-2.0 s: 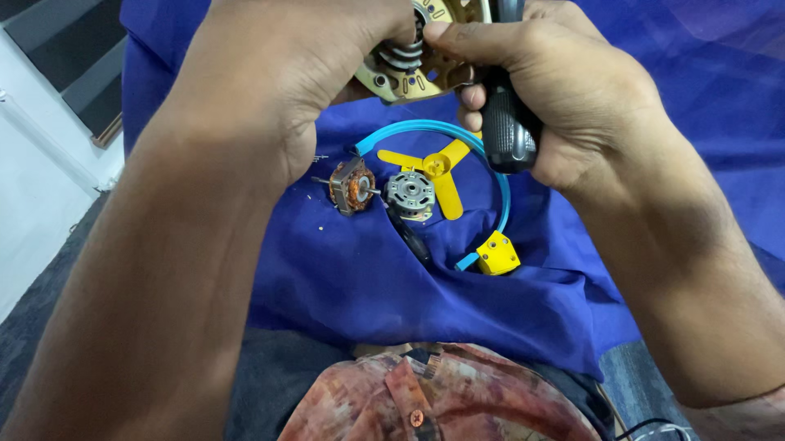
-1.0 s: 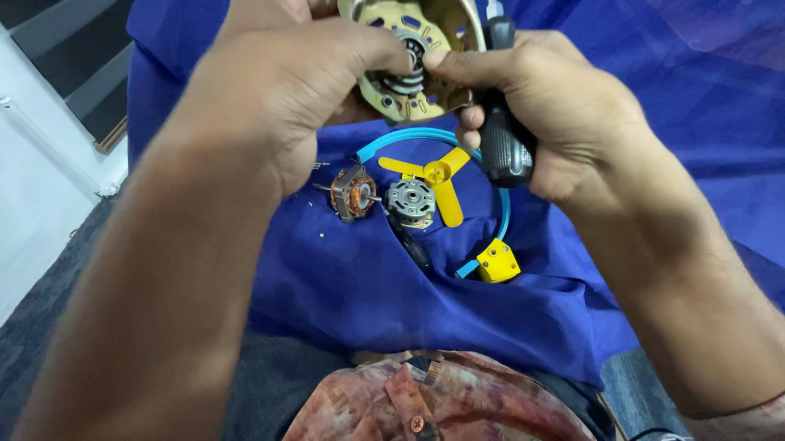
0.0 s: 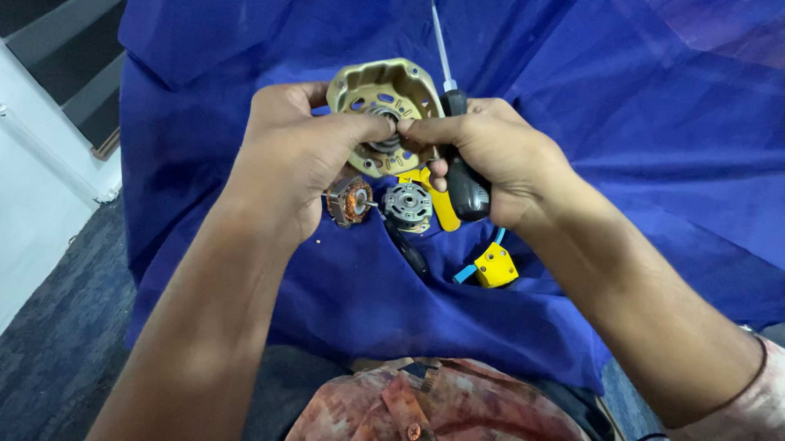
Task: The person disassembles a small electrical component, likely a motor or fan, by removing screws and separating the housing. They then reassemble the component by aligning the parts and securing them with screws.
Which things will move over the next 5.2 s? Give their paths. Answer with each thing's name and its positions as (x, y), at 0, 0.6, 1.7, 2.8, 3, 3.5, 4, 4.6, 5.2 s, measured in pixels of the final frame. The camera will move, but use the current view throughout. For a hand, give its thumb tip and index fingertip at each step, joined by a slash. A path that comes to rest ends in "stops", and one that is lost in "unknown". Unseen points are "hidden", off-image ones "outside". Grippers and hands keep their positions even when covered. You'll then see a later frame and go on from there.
metal motor housing cover: (385, 118) (383, 132) (392, 121) (383, 120) (386, 115) (401, 101) (402, 101) (417, 112) (418, 120)
black-handled flathead screwdriver: (455, 104) (446, 114) (462, 98) (454, 93) (458, 88) (473, 79) (471, 83) (478, 105) (475, 107)
left hand: (387, 124)/(377, 98) (381, 137)/(370, 119) (391, 128)/(368, 109) (382, 135)/(359, 92) (386, 130)/(364, 88) (389, 104)/(405, 89) (392, 102)/(399, 90) (381, 174)/(412, 89) (391, 156)/(416, 118)
right hand: (403, 126)/(413, 136) (395, 134)/(396, 139) (407, 121)/(416, 124) (397, 121)/(410, 124) (400, 115)/(408, 115) (418, 99)/(418, 98) (422, 100)/(421, 105) (433, 109)/(439, 114) (434, 113)/(439, 122)

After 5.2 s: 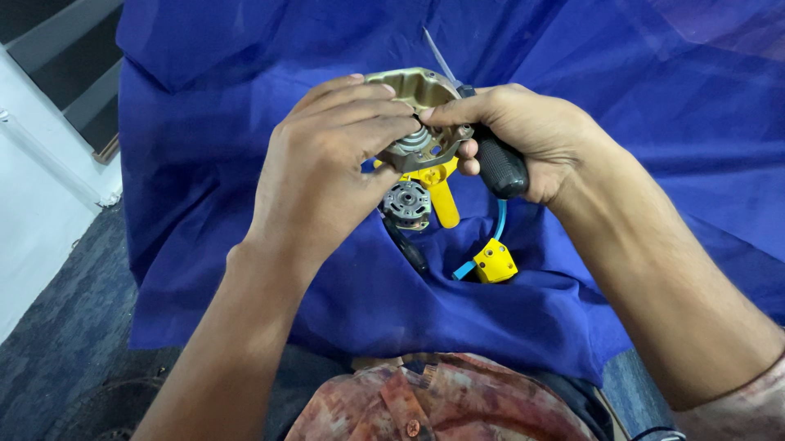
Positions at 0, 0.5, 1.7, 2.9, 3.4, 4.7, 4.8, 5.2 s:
metal motor housing cover: (415, 120) (410, 136) (353, 109) (374, 123) (387, 128) (358, 144) stops
black-handled flathead screwdriver: (472, 105) (467, 118) (459, 106) (461, 107) (471, 106) (464, 117) (464, 132) (463, 142)
left hand: (388, 157)/(412, 118) (396, 165)/(418, 139) (349, 107)/(343, 106) (368, 107)/(370, 98) (378, 108)/(378, 101) (346, 122)/(351, 111) (345, 125)/(353, 110) (349, 128)/(356, 123)
right hand: (431, 112)/(436, 121) (427, 126)/(429, 131) (447, 107)/(434, 107) (414, 107)/(403, 89) (424, 94)/(419, 100) (436, 106)/(416, 123) (426, 124)/(413, 142) (420, 129)/(416, 150)

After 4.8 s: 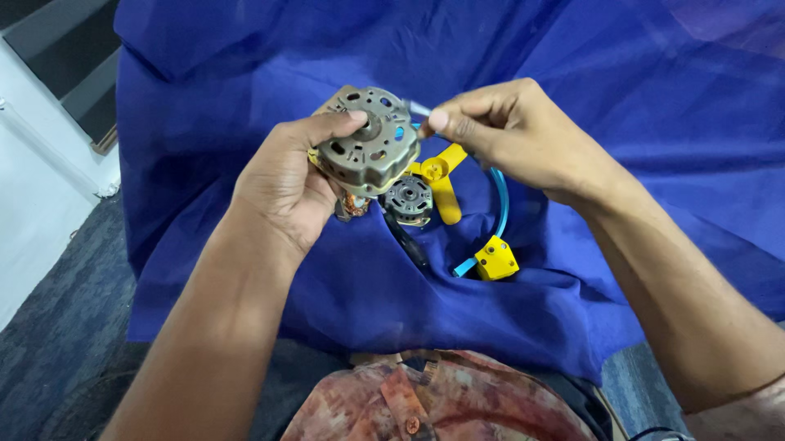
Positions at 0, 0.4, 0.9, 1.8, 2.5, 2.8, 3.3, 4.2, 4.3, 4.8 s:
metal motor housing cover: (365, 138) (364, 140) (380, 144) (382, 143) (375, 150) (371, 149) (369, 148) (380, 144) (380, 146) (375, 154)
black-handled flathead screwdriver: (472, 126) (471, 136) (472, 129) (471, 134) (476, 143) (479, 144) (520, 154) (483, 128) (484, 129) (481, 142)
left hand: (352, 116)/(359, 102) (356, 120)/(363, 115) (372, 126)/(376, 110) (376, 123)/(376, 107) (371, 129)/(376, 123) (368, 125)/(373, 123) (369, 127)/(373, 121) (371, 119)/(382, 116) (367, 123)/(379, 116) (367, 130)/(376, 128)
right hand: (435, 118)/(420, 135) (428, 123)/(422, 144) (429, 123)/(421, 125) (430, 129)/(428, 133) (420, 139)/(423, 146) (416, 139)/(420, 145) (416, 144)/(420, 147) (433, 115)/(445, 158) (428, 115)/(453, 165) (420, 140)/(434, 155)

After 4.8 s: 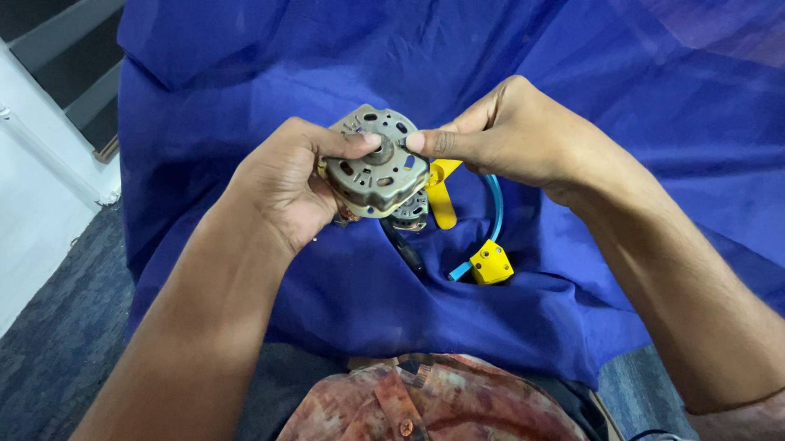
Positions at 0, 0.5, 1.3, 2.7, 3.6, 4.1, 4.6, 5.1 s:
metal motor housing cover: (374, 159) (374, 155) (367, 158) (384, 114) (376, 103) (380, 113) (378, 129) (382, 123)
black-handled flathead screwdriver: (478, 147) (475, 144) hidden (486, 175) (469, 170) (472, 170) (467, 179) (469, 183)
left hand: (366, 136)/(374, 134) (366, 135)/(375, 126) (366, 137)/(373, 129) (373, 94)/(382, 83) (365, 77)/(375, 73) (376, 84)/(389, 85) (366, 97)/(373, 93) (398, 109)/(392, 95)
right hand: (418, 145)/(432, 161) (415, 141)/(421, 149) (404, 142)/(411, 155) (437, 92)/(447, 139) (430, 83)/(447, 134) (429, 76)/(446, 135) (423, 87)/(444, 144) (435, 94)/(448, 151)

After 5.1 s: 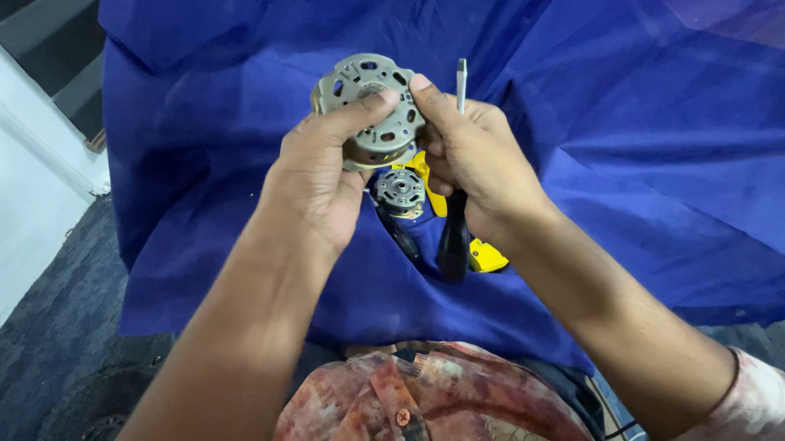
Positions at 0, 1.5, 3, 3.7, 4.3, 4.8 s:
metal motor housing cover: (368, 110) (355, 108) (354, 139) (344, 153) (344, 158) (339, 138)
black-handled flathead screwdriver: (457, 173) (494, 189) (459, 174) (442, 191) (441, 199) (456, 146)
left hand: (383, 95)/(378, 81) (351, 88)/(353, 82) (347, 115)/(359, 110) (340, 128)/(348, 118) (349, 136)/(345, 129) (342, 114)/(342, 105)
right hand: (422, 79)/(436, 140) (415, 72)/(389, 117) (393, 108)/(407, 150) (380, 124)/(380, 160) (421, 114)/(406, 153) (396, 123)/(392, 132)

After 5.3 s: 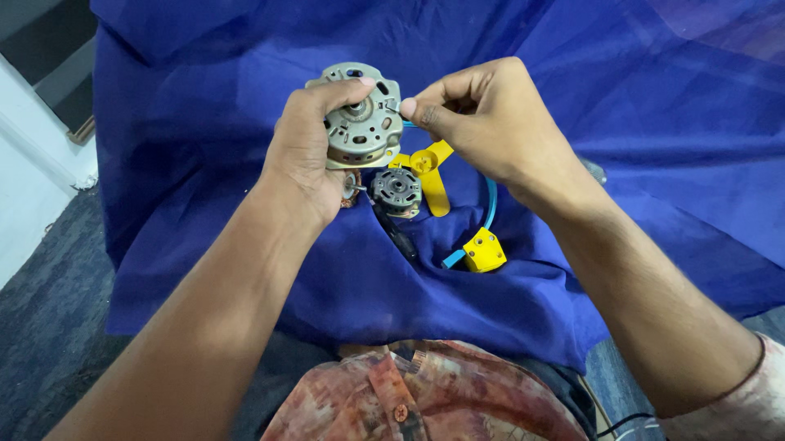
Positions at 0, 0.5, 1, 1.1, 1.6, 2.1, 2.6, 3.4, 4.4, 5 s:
metal motor housing cover: (357, 115) (359, 119) (362, 124) (363, 123) (362, 124) (360, 137) (357, 136) (352, 141) (353, 118) (395, 108)
black-handled flathead screwdriver: (493, 142) (495, 146) (502, 148) (504, 149) (493, 155) (486, 165) (485, 163) hidden (477, 167) (472, 175)
left hand: (362, 85)/(364, 81) (363, 87)/(372, 88) (371, 98)/(374, 94) (374, 97)/(377, 94) (371, 96)/(376, 92) (372, 110)/(378, 109) (367, 110)/(375, 108) (358, 115)/(368, 109) (354, 85)/(359, 83) (399, 123)/(407, 100)
right hand: (409, 108)/(410, 117) (407, 111)/(412, 126) (406, 115)/(414, 126) (403, 119)/(413, 126) (403, 120)/(406, 132) (393, 134)/(404, 145) (390, 134)/(404, 147) (379, 125)/(394, 148) (401, 92)/(411, 132) (434, 81)/(455, 108)

